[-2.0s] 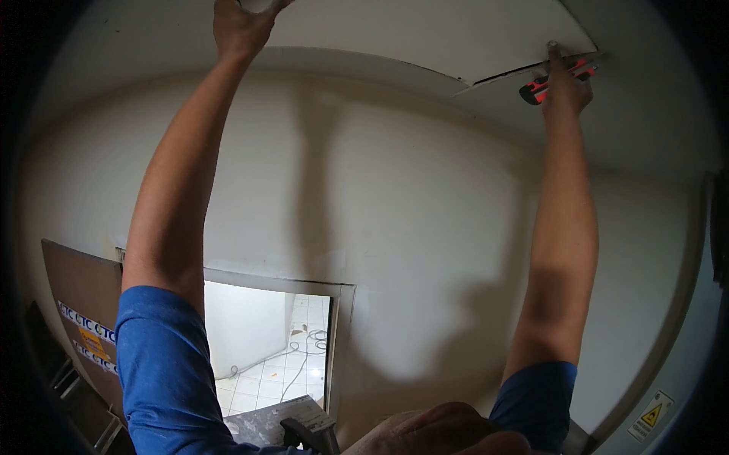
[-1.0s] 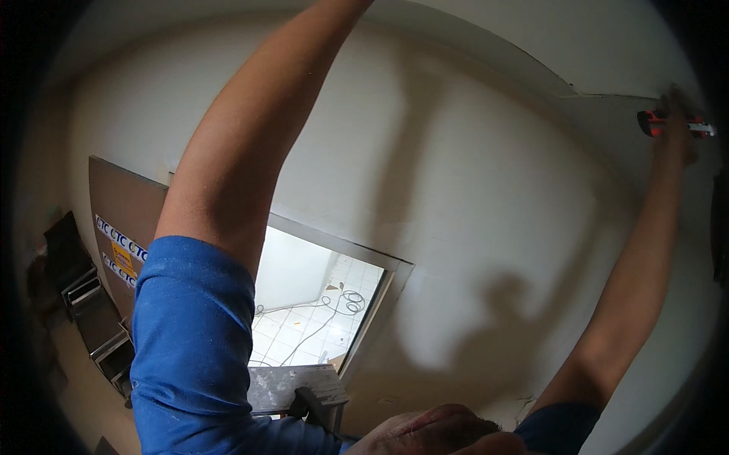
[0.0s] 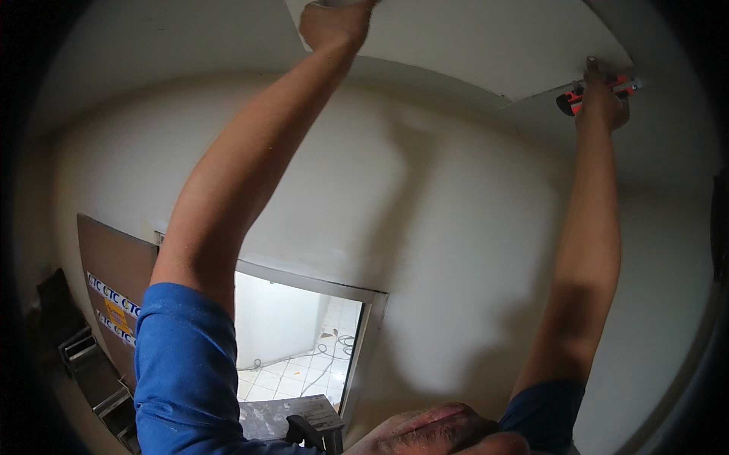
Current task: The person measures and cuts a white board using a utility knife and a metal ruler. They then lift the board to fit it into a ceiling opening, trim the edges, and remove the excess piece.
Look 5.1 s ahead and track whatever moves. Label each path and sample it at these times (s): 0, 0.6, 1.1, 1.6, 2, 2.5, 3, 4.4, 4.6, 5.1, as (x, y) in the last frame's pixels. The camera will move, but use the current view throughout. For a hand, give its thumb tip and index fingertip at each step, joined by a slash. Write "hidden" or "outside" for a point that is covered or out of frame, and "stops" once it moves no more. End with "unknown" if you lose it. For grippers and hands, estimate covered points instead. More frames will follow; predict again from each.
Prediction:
white ceiling board: (473, 28) (470, 17) (462, 14) (457, 9) (469, 34) (483, 50) (482, 47) (452, 11) stops
red and black utility knife: (597, 93) (597, 94) (599, 90) (597, 94) (599, 94) (596, 94) (600, 94) (602, 98) (606, 104) (582, 58)
left hand: outside/(350, 14) outside/(318, 2) outside/(341, 29) outside/(343, 27) outside/(351, 23) outside/(353, 23) outside/(355, 20) (441, 1)/(350, 24) outside/(347, 22) (440, 4)/(354, 28)
right hand: (589, 57)/(604, 73) (588, 53)/(605, 74) (586, 54)/(605, 71) (585, 54)/(605, 67) (588, 56)/(606, 69) (590, 55)/(606, 69) (591, 53)/(605, 66) (594, 61)/(606, 74) (601, 65)/(607, 77) (573, 52)/(576, 49)

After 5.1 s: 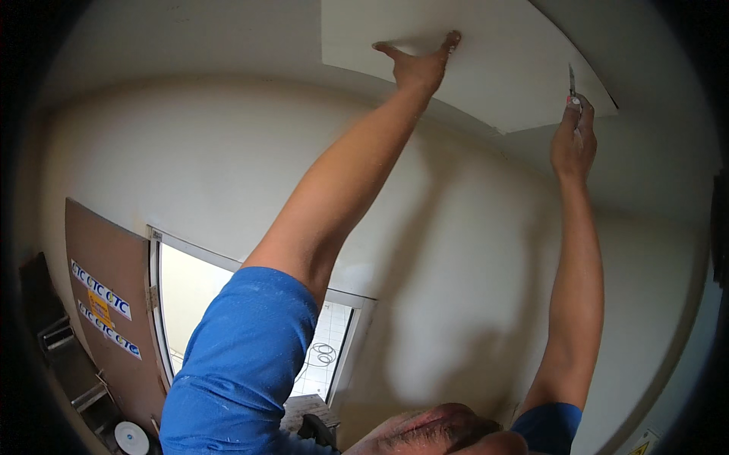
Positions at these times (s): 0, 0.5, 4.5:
white ceiling board: (467, 51) (455, 42) (496, 93)
red and black utility knife: (575, 105) (478, 19) (579, 60)
left hand: (459, 42)/(374, 49) (460, 43)/(373, 50) (395, 50)/(361, 60)
right hand: (568, 101)/(571, 96) (467, 22)/(475, 3) (569, 61)/(579, 51)

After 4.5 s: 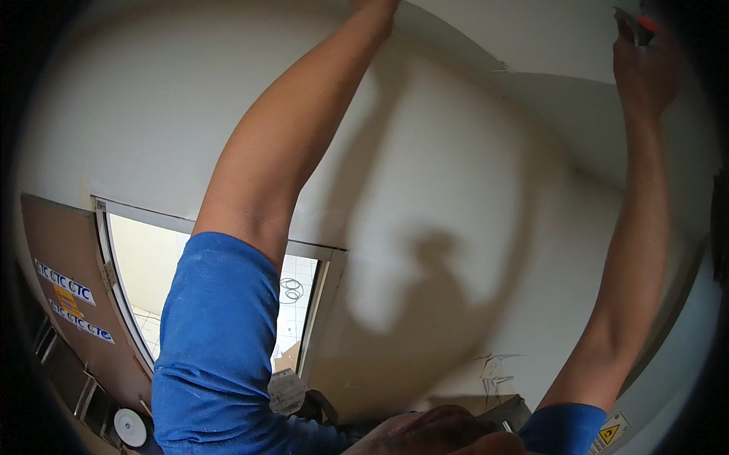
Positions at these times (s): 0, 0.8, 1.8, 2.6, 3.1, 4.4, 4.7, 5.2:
white ceiling board: (530, 25) (495, 1) outside outside outside outside outside outside
red and black utility knife: (642, 25) (627, 26) outside hidden hidden (661, 108) (663, 102) (667, 105)

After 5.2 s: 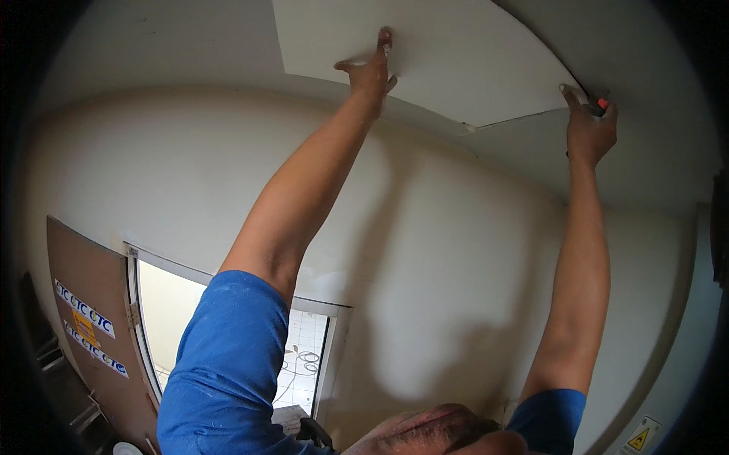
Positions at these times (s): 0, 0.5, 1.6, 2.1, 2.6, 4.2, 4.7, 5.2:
white ceiling board: (424, 51) (423, 49) (418, 48) (422, 52) (435, 64) (410, 51) (411, 48) (424, 53)
red and black utility knife: (598, 107) (597, 106) (597, 100) (600, 103) (603, 104) (443, 0) outside (491, 31)
left hand: (386, 33)/(336, 68) (396, 33)/(344, 66) (395, 31)/(345, 66) (396, 32)/(349, 64) (392, 26)/(343, 63) (402, 38)/(343, 71) stops
right hand: (561, 87)/(593, 103) (563, 89)/(593, 102) (565, 85)/(595, 95) (565, 87)/(598, 98) (566, 86)/(599, 96) outside/(430, 5) outside (477, 23)/(485, 35)

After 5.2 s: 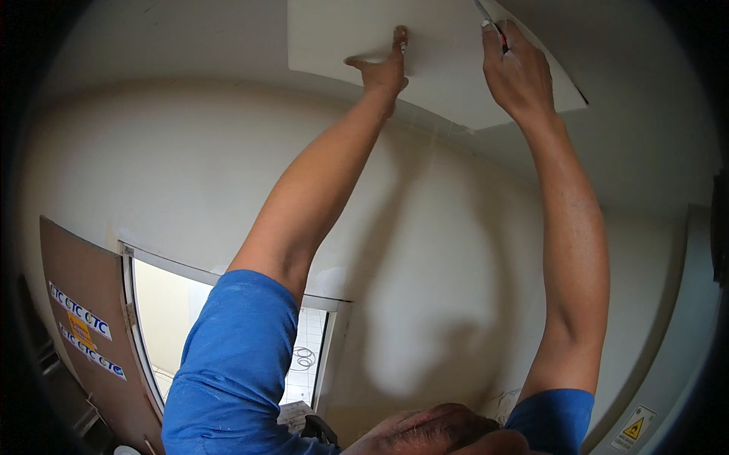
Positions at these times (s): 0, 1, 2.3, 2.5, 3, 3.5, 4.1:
red and black utility knife: (499, 34) (586, 125) (378, 28) (348, 26) (336, 46) (453, 61) (363, 178)
right hand: (487, 26)/(492, 37) (586, 127)/(585, 123) outside/(364, 6) outside (336, 9)/(351, 7) (469, 18)/(456, 27) (371, 152)/(361, 153)

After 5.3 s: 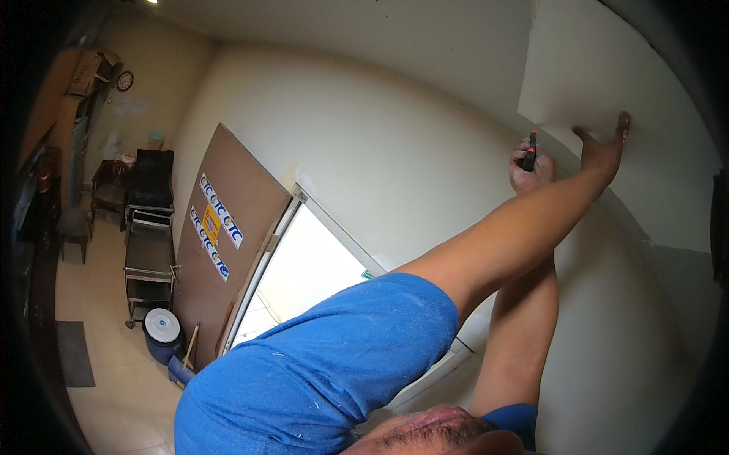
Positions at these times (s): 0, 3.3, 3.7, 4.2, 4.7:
white ceiling board: (621, 119) (514, 432) outside outside outside
red and black utility knife: (530, 156) hidden outside outside outside
left hand: (623, 117)/(579, 126) (334, 414)/(340, 388) (312, 416)/(337, 378) (312, 422)/(327, 373) (312, 397)/(307, 350)

